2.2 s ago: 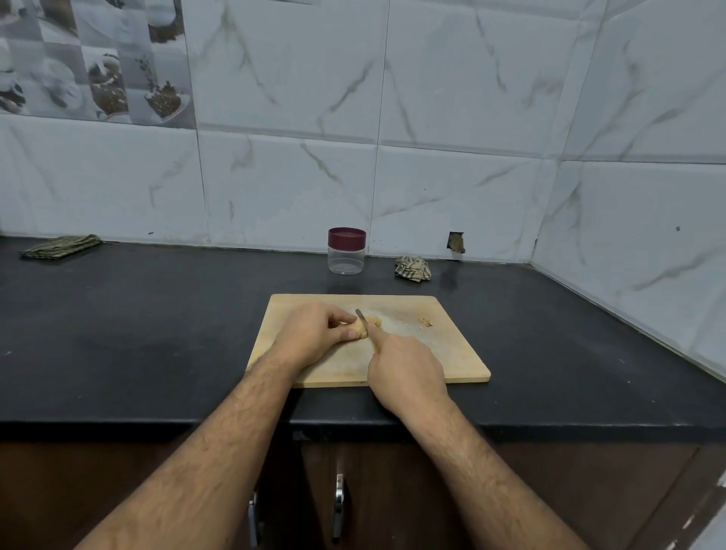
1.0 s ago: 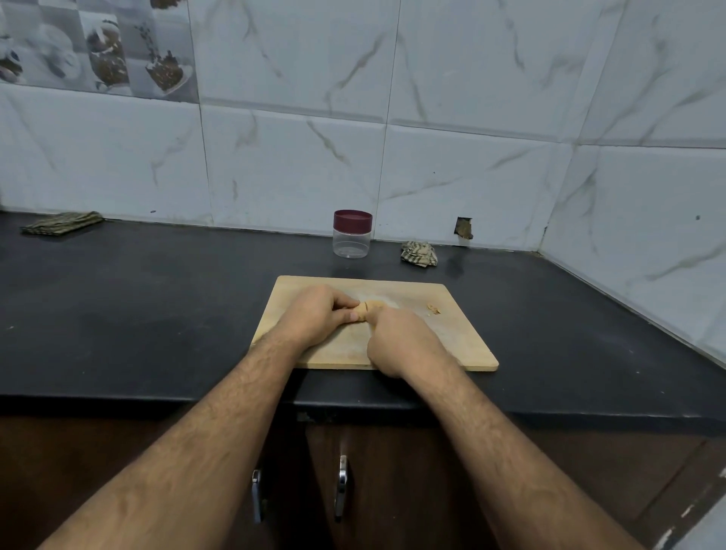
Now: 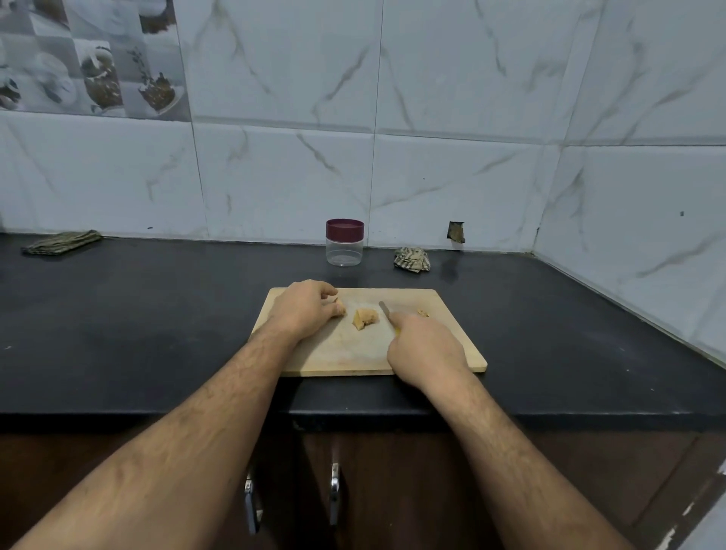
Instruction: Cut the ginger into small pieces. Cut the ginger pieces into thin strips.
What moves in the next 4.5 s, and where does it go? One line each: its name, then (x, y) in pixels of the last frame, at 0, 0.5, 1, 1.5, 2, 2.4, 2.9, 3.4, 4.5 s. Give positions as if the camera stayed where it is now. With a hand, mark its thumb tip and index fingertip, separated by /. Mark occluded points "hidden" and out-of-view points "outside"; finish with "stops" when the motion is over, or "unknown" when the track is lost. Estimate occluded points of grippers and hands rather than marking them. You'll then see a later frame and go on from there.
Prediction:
small knife with yellow handle: (388, 314) (392, 316) (390, 325) (392, 330) (389, 316) (385, 316) (380, 316) (378, 318) (393, 341)
left hand: (342, 304)/(336, 290) (374, 314)/(352, 319) (362, 307)/(366, 315) (369, 309)/(373, 311) (365, 315)/(366, 313) (363, 314)/(367, 314) (366, 314)/(369, 312) (366, 314)/(370, 312) (376, 324)/(373, 317)
right hand: (408, 339)/(388, 310) (413, 333)/(400, 332) (410, 343)/(392, 338) (406, 345)/(395, 339) (401, 328)/(402, 334) (401, 331)/(396, 335) (397, 329)/(387, 335) (390, 329)/(383, 336) (414, 360)/(400, 356)

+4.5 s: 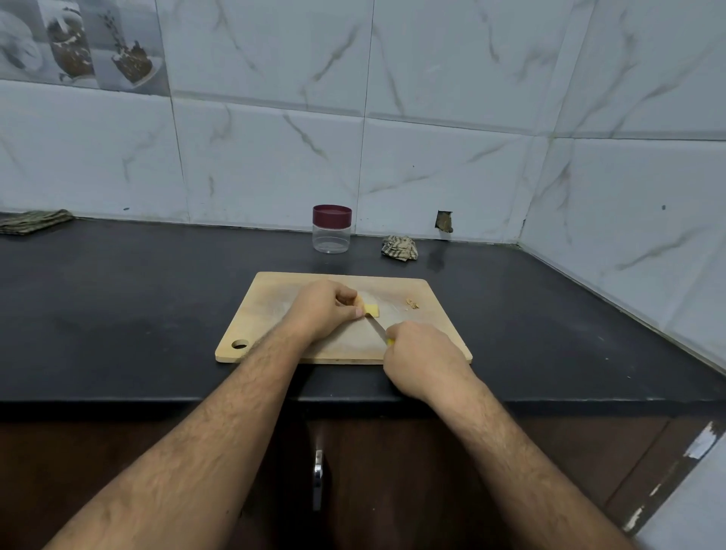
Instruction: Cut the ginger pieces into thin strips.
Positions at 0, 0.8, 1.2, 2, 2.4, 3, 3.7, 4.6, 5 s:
small knife with yellow handle: (379, 329) (366, 306) (365, 304) (374, 329) (377, 329) (364, 309) (363, 307) (363, 311) (371, 327)
right hand: (400, 347)/(386, 344) (384, 324)/(374, 326) (381, 322)/(369, 319) (391, 347)/(379, 343) (394, 346)/(381, 342) (381, 324)/(370, 322) (380, 326)/(366, 317) (375, 325)/(364, 323) (390, 344)/(374, 333)

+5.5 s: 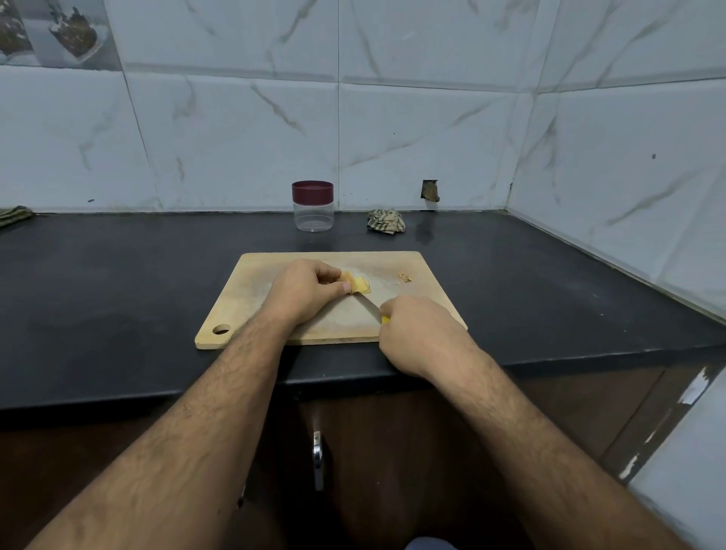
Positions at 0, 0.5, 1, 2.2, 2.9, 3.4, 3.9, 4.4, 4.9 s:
small knife with yellow handle: (372, 308) (361, 283) (360, 287) (357, 290) (356, 282) (355, 282) (354, 281) (350, 279) (347, 278)
left hand: (349, 284)/(342, 274) (350, 286)/(343, 277) (349, 284)/(345, 276) (348, 286)/(346, 280) (347, 285)/(347, 277) (342, 283)/(346, 276) (336, 274)/(340, 277) stops
right hand: (392, 324)/(378, 321) (375, 298)/(368, 302) (377, 301)/(364, 301) (374, 301)/(362, 300) (374, 295)/(362, 299) (373, 295)/(360, 296) (376, 293)/(363, 294) (369, 297)/(363, 297) (373, 300)/(360, 296)

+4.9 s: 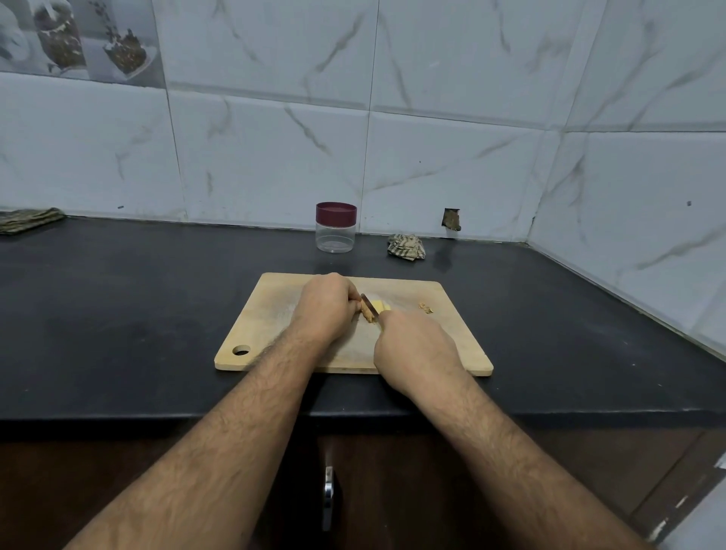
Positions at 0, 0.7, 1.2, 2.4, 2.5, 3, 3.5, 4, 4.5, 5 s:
small knife with yellow handle: (371, 307) (371, 307) (370, 307) (388, 326) (386, 324) (385, 331) (384, 316) stops
right hand: (397, 333)/(382, 327) (389, 329)/(380, 323) (387, 325)/(376, 323) (406, 342)/(394, 336) (405, 340)/(393, 336) (401, 347)/(390, 339) (404, 339)/(393, 328) (398, 329)/(387, 316) stops

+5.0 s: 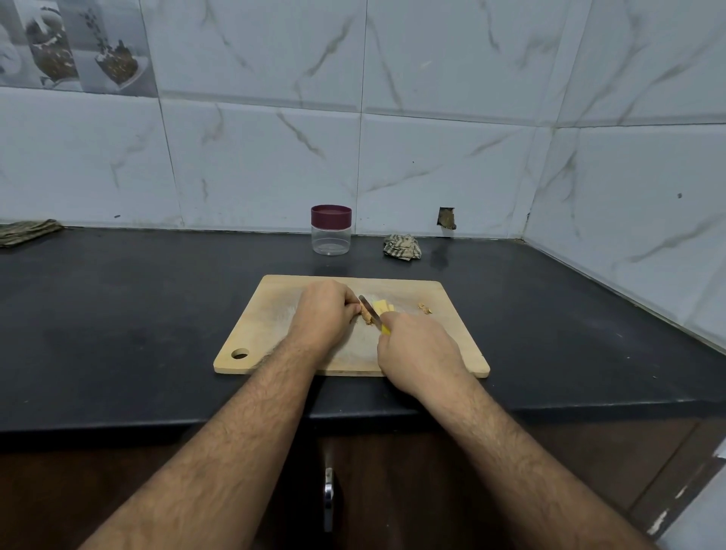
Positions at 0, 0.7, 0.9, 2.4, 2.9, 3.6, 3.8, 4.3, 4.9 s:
right hand: (393, 330)/(381, 321) (388, 329)/(373, 319) (385, 329)/(369, 317) (402, 333)/(396, 338) (406, 333)/(395, 334) (394, 330)/(384, 325) (395, 329)/(383, 326) (391, 331)/(378, 326) (383, 329)/(375, 332)

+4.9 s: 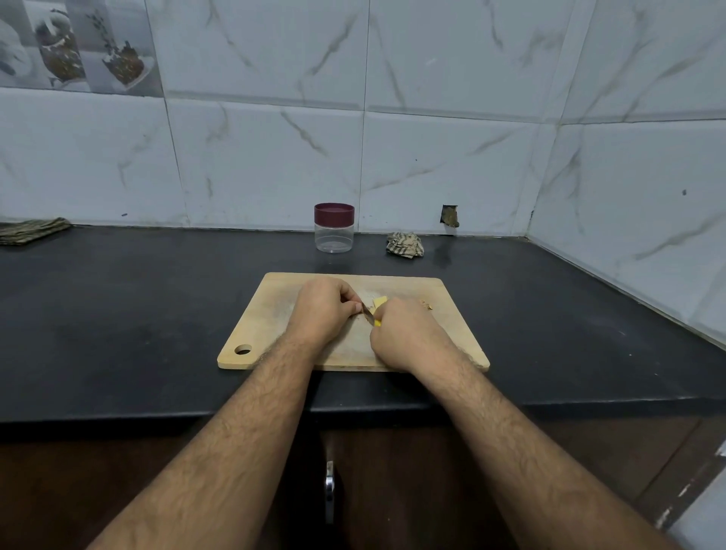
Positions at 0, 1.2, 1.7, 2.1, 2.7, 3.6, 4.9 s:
small knife with yellow handle: (371, 316) (391, 315) (396, 311) (404, 296) (345, 280) (391, 253) (387, 276)
left hand: (358, 304)/(359, 307) (351, 311)/(353, 312) (352, 313)/(352, 303) (351, 318)/(354, 309) (311, 306)/(317, 306) (314, 302)/(316, 307) (371, 311)/(359, 298)
right hand: (384, 325)/(377, 328) (413, 337)/(400, 334) (418, 331)/(403, 328) (416, 317)/(414, 317) (356, 311)/(360, 307) (408, 282)/(404, 282) (393, 303)/(391, 305)

